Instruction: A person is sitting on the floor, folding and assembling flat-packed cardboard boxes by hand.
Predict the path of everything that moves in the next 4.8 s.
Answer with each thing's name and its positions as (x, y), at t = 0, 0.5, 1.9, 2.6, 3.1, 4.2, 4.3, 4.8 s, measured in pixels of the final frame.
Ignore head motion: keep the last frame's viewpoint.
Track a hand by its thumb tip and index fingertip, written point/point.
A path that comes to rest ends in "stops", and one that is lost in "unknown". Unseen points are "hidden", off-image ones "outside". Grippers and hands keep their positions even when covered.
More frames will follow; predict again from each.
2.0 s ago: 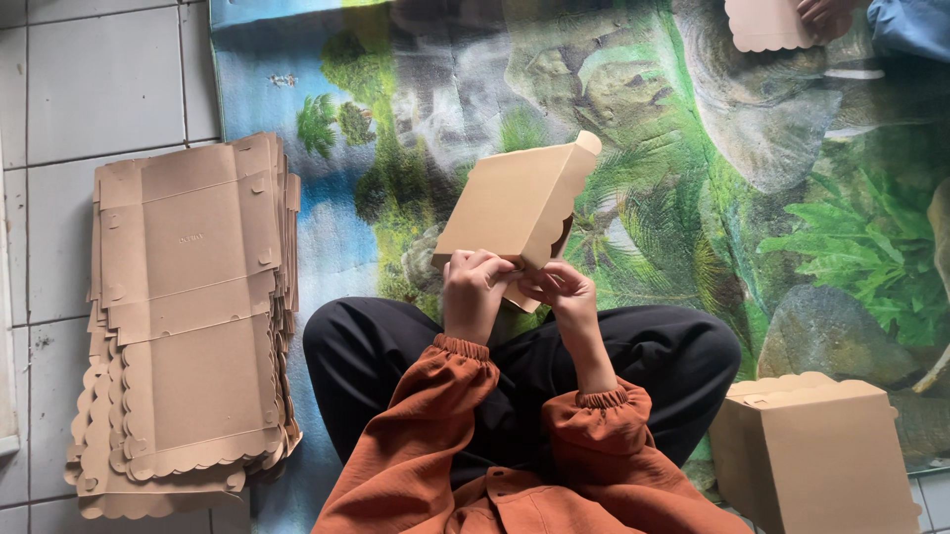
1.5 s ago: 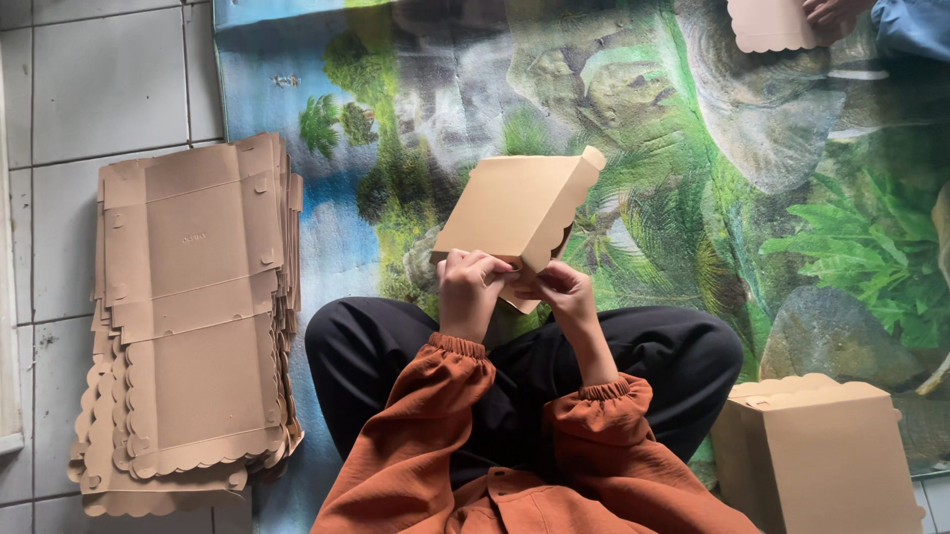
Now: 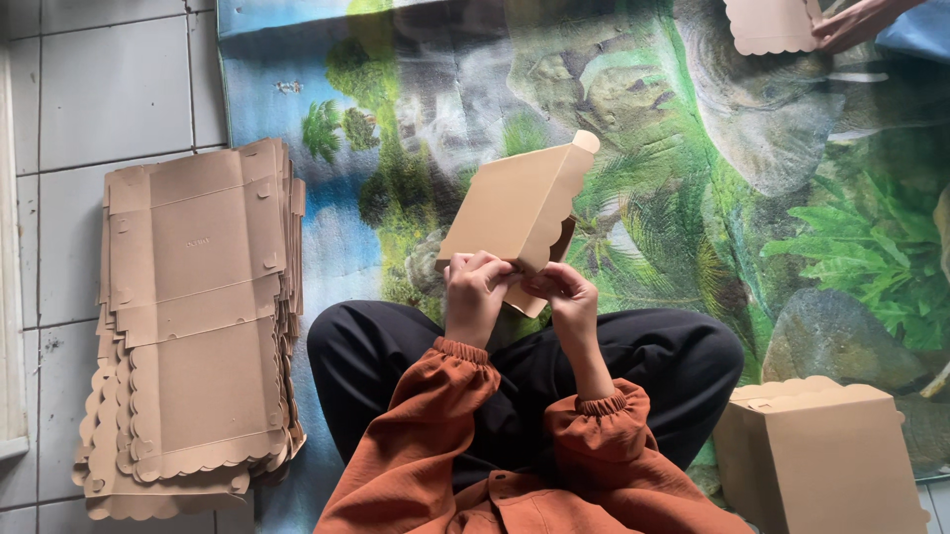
left hand: (521, 279)/(513, 276) (521, 280)/(510, 274) (511, 285)/(503, 279) (520, 273)/(513, 275) (511, 276)/(508, 278) (512, 275)/(506, 276) (511, 276)/(505, 276) (491, 267)/(500, 261)
right hand: (538, 278)/(535, 271) (533, 279)/(535, 274) (524, 283)/(523, 277) (521, 275)/(527, 285) (518, 285)/(531, 291) stops

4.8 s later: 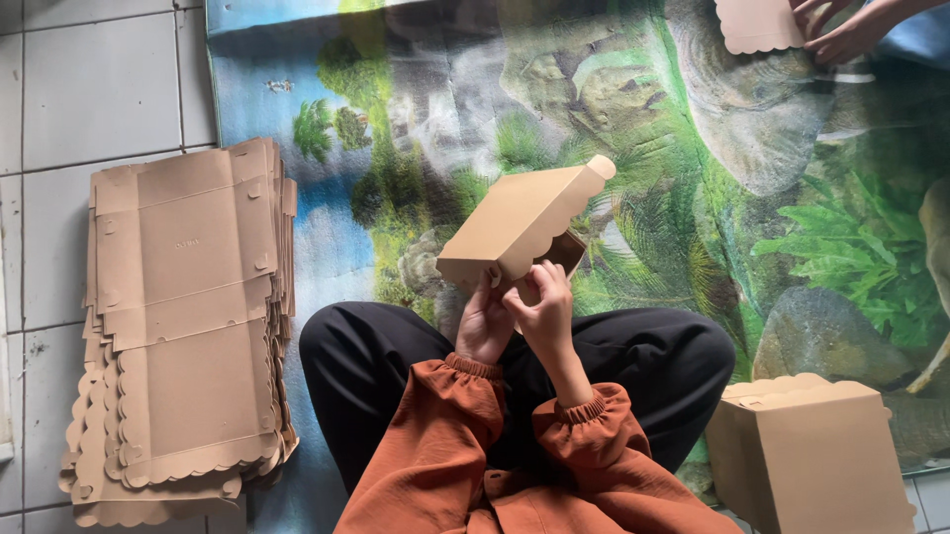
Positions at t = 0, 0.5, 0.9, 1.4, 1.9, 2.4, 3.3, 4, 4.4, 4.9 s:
brown cardboard box with scalloped lid: (517, 228) (519, 227) (517, 229) (517, 223) (509, 220) (517, 222) (519, 225) (521, 230) (511, 224) (474, 230)
left hand: (486, 269)/(495, 263) (496, 264)/(501, 263) (492, 255)/(499, 250) (504, 262)/(501, 256) (488, 268)/(494, 265) (511, 268)/(510, 277) (518, 270)/(514, 287) (517, 275)/(517, 290) (504, 257)/(503, 259) (400, 254)/(398, 239)
right hand: (512, 291)/(526, 289) (517, 278)/(524, 278) (515, 283)/(519, 283) (517, 274)/(517, 273) (511, 275)/(511, 272) (524, 277)/(524, 275) (519, 274)/(537, 258) (523, 276)/(537, 268) (536, 277)/(557, 259) (591, 251)/(575, 259)

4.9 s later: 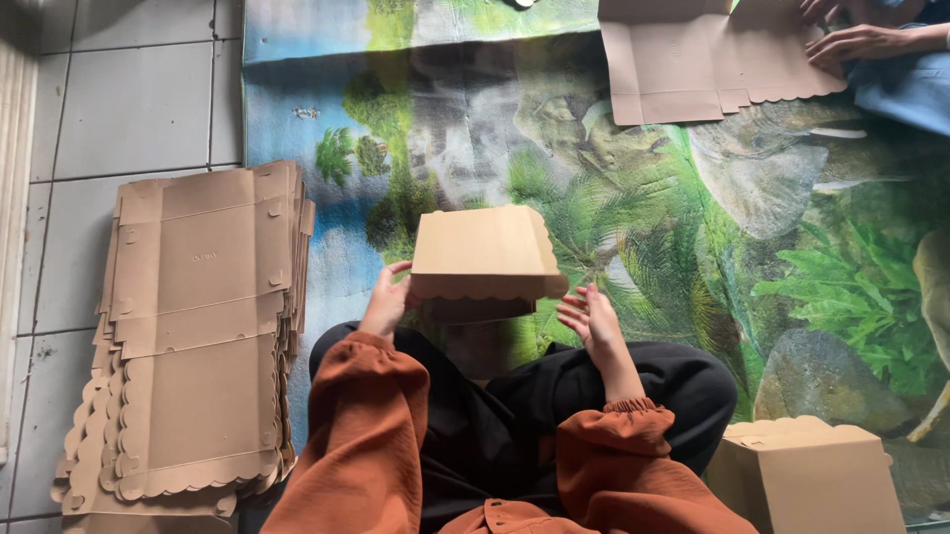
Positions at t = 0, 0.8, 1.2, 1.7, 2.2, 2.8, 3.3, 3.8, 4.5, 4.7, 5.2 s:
brown cardboard box with scalloped lid: (481, 258) (465, 265) (464, 268) (460, 268) (458, 270) (457, 268) (461, 269) (464, 268) (461, 265) (463, 266) (468, 270)
left hand: (408, 277)/(407, 263) (509, 328)/(502, 323) (506, 328)/(500, 322) (489, 330)/(480, 330) (500, 312)/(489, 310) (502, 313)/(492, 314) (503, 317)/(492, 312) (506, 320)/(495, 317) (497, 310)/(491, 310) (498, 316)/(491, 316) (499, 329)/(489, 333)
right hand: (593, 283)/(578, 290) (511, 291)/(517, 293) (513, 334)/(525, 310) (509, 309)/(509, 309) (505, 309)/(509, 308) (504, 312)/(507, 311) (505, 318)/(505, 309) (506, 317)/(509, 315) (522, 334)/(517, 308) (512, 329)/(511, 311) (501, 319)/(499, 316)

